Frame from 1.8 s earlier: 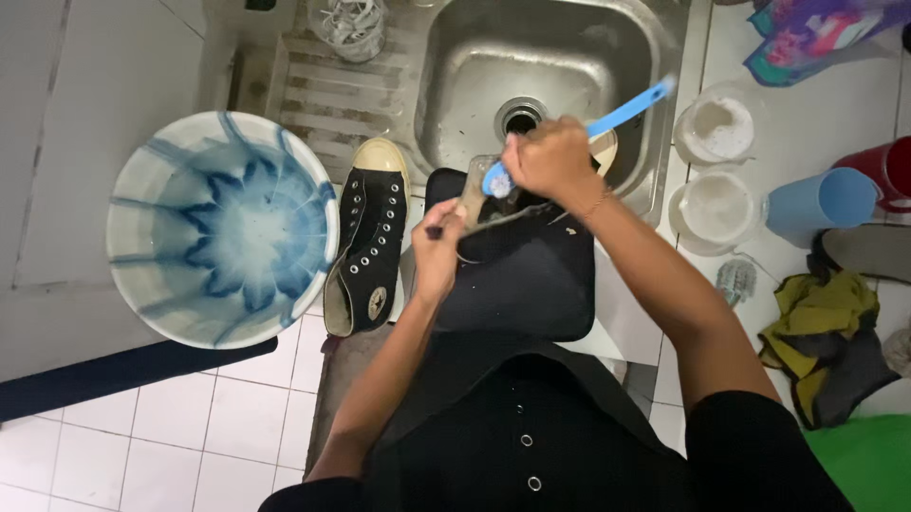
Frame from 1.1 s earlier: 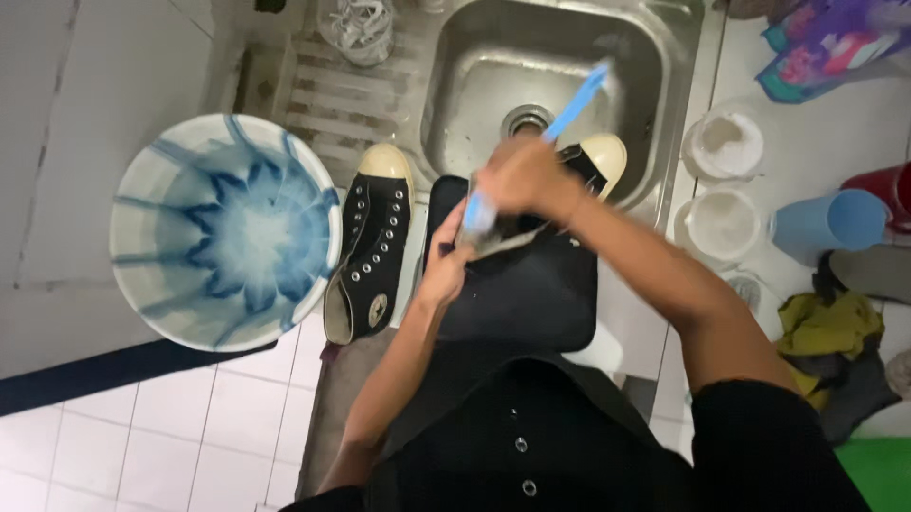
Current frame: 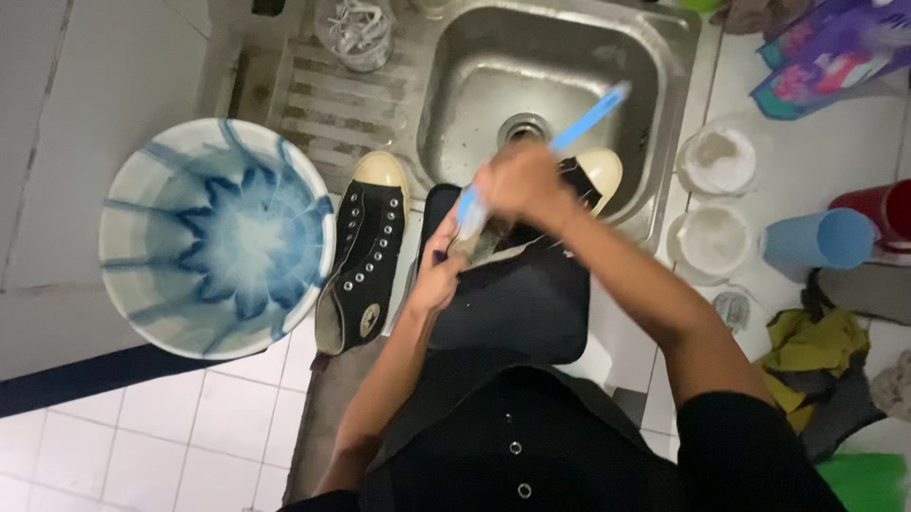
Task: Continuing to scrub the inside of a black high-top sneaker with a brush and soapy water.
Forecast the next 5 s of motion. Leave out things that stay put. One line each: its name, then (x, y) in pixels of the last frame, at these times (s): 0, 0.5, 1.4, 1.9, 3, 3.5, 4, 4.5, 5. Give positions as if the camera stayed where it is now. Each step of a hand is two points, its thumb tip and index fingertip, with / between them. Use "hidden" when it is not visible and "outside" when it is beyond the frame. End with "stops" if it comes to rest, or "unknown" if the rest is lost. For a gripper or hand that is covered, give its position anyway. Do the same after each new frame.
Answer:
blue long-handled scrub brush: (547, 148) (538, 144) (538, 150) (518, 178) (548, 201) (530, 177) (537, 167) (540, 171) (523, 177)
left hand: (470, 261)/(467, 203) (471, 264)/(466, 198) (472, 267)/(472, 241) (482, 275)/(468, 237) (449, 258)/(453, 274) (424, 257)/(433, 270) (432, 257)/(443, 263) stops
right hand: (479, 171)/(500, 190) (478, 182)/(500, 188) (478, 187)/(498, 192) (455, 229)/(482, 238) (486, 214)/(502, 231) (469, 206)/(484, 214) (470, 195)/(491, 206) (473, 193)/(497, 204) (453, 214)/(478, 229)

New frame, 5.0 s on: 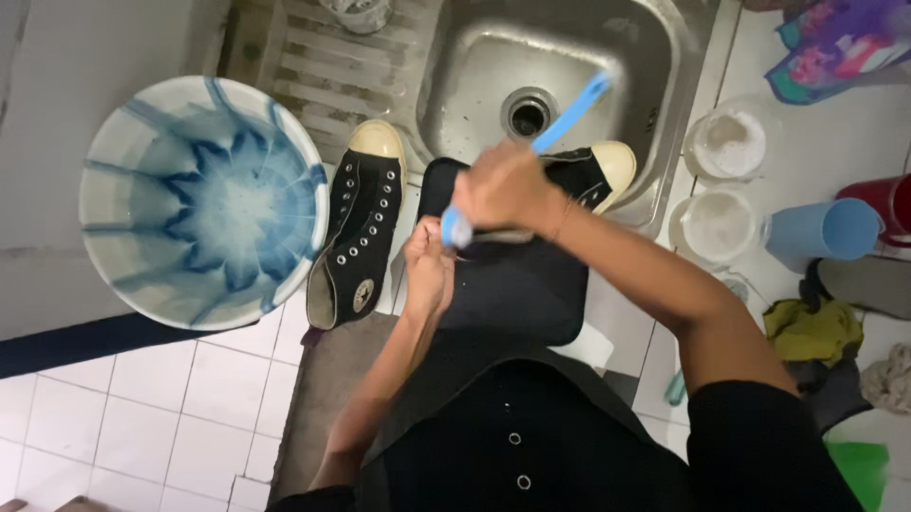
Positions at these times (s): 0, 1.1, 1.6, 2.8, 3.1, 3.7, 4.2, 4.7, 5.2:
blue long-handled scrub brush: (530, 152) (625, 131) (686, 201) (764, 183) (798, 186) (520, 290) (503, 297) (538, 248) (511, 322)
black high-top sneaker: (541, 195) (539, 199) (543, 198) (544, 217) stops
left hand: (432, 230)/(449, 241) (436, 225)/(447, 232) (506, 159)/(498, 164) (493, 230)/(506, 189) (481, 200)/(515, 189) (472, 223)/(503, 203) (466, 214)/(496, 193) (481, 223)/(511, 198) (465, 206)/(499, 182)
right hand: (454, 189)/(479, 206) (564, 110)/(571, 138) (660, 146)/(651, 186) (777, 219)/(772, 187) (789, 239)/(814, 192) (532, 362)/(530, 320) (507, 362)/(509, 327) (544, 305)/(549, 260) (540, 394)/(536, 357)

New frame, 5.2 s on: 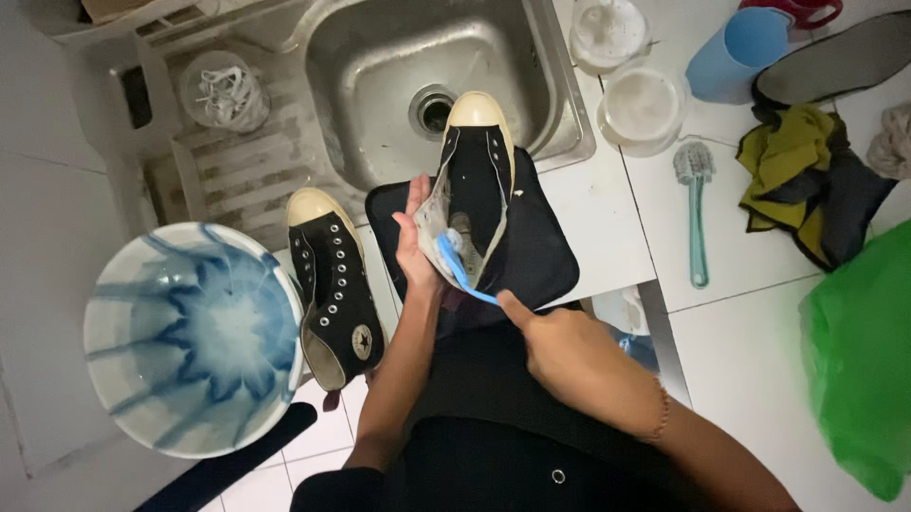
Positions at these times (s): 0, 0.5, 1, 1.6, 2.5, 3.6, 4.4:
blue long-handled scrub brush: (481, 294) (469, 221) (486, 213) (484, 197) (484, 231) (467, 227) (477, 215)
left hand: (394, 219)/(416, 183) (411, 223)/(430, 188) (425, 226)/(434, 198) (436, 168)/(418, 136) (430, 164)/(402, 136) (420, 177)/(412, 157) (428, 180)/(417, 171)
right hand: (538, 343)/(522, 313) (496, 273)/(485, 222) (516, 243)/(501, 219) (509, 230)/(503, 207) (515, 286)/(503, 240) (493, 275)/(483, 239) (502, 253)/(487, 223)

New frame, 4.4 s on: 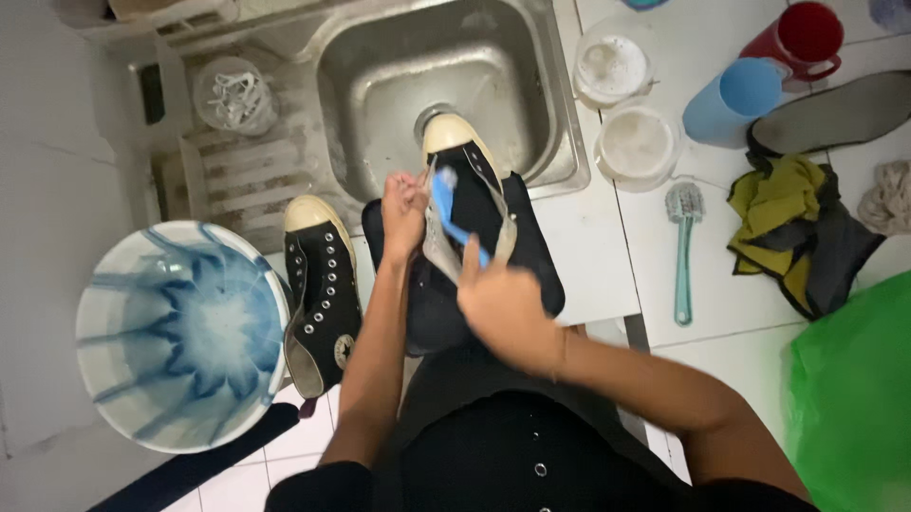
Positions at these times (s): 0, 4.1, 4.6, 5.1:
blue long-handled scrub brush: (464, 238) (487, 242) stops
left hand: (424, 197)/(415, 187) (440, 213)/(434, 189) (446, 219)/(442, 203) (462, 247)/(425, 216)
right hand: (485, 276)/(474, 246) outside unknown

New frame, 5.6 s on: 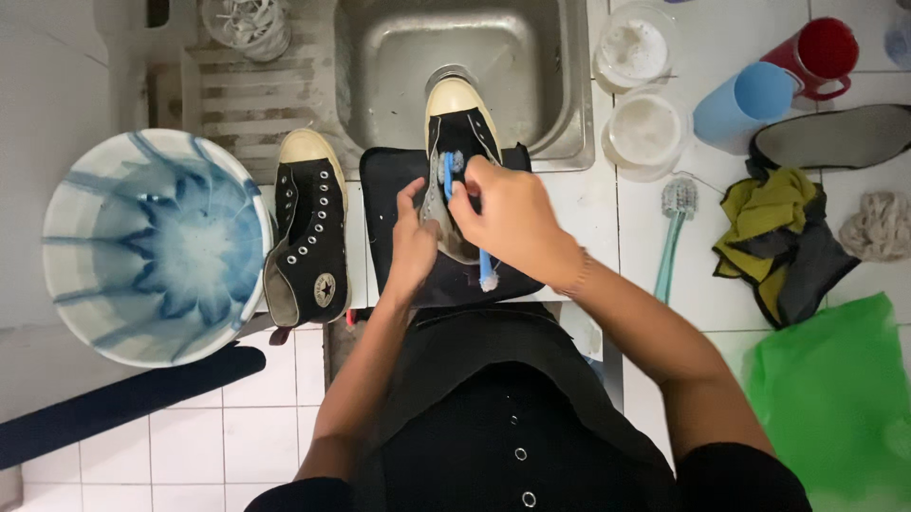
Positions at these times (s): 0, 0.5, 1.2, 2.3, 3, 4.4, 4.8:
blue long-handled scrub brush: (470, 216) (471, 215) (481, 185) (466, 193) (500, 185) (470, 209) (480, 195)
left hand: (434, 243)/(422, 189) (440, 164)/(435, 143) (420, 164)/(420, 148) (421, 169)/(421, 153) (433, 174)/(422, 151) (427, 187)/(436, 176) (429, 179)/(432, 176)
right hand: (459, 188)/(479, 202) (493, 265)/(493, 225) (508, 207)/(498, 187) (480, 222)/(479, 208) (540, 233)/(533, 185) (500, 249)/(489, 221) (522, 223)/(508, 192)

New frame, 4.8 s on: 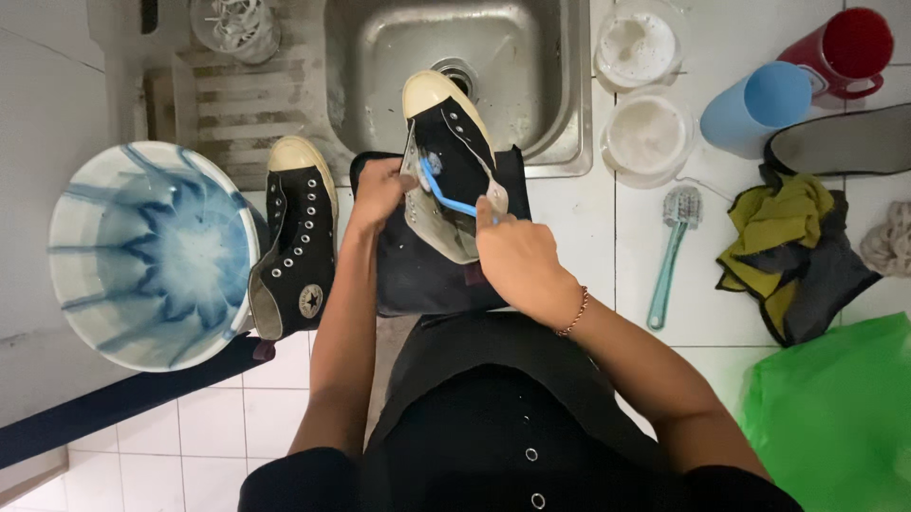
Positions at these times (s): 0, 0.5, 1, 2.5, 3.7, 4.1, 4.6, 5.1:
blue long-handled scrub brush: (465, 209) (669, 84) (679, 89) (464, 174) (458, 208) (462, 207) (466, 187) (461, 259)
left hand: (417, 189)/(421, 186) (424, 140)/(407, 166) (412, 142)/(415, 162) (418, 162)/(399, 139) (417, 162)/(410, 137) (439, 167)/(411, 149) (431, 217)/(421, 170) (425, 221)/(417, 168)
right hand: (502, 245)/(488, 211) (682, 119)/(671, 84) (698, 128)/(702, 95) (493, 217)/(477, 180) (475, 237)/(465, 211) (493, 253)/(478, 216) (494, 224)/(484, 191) (487, 282)/(487, 271)

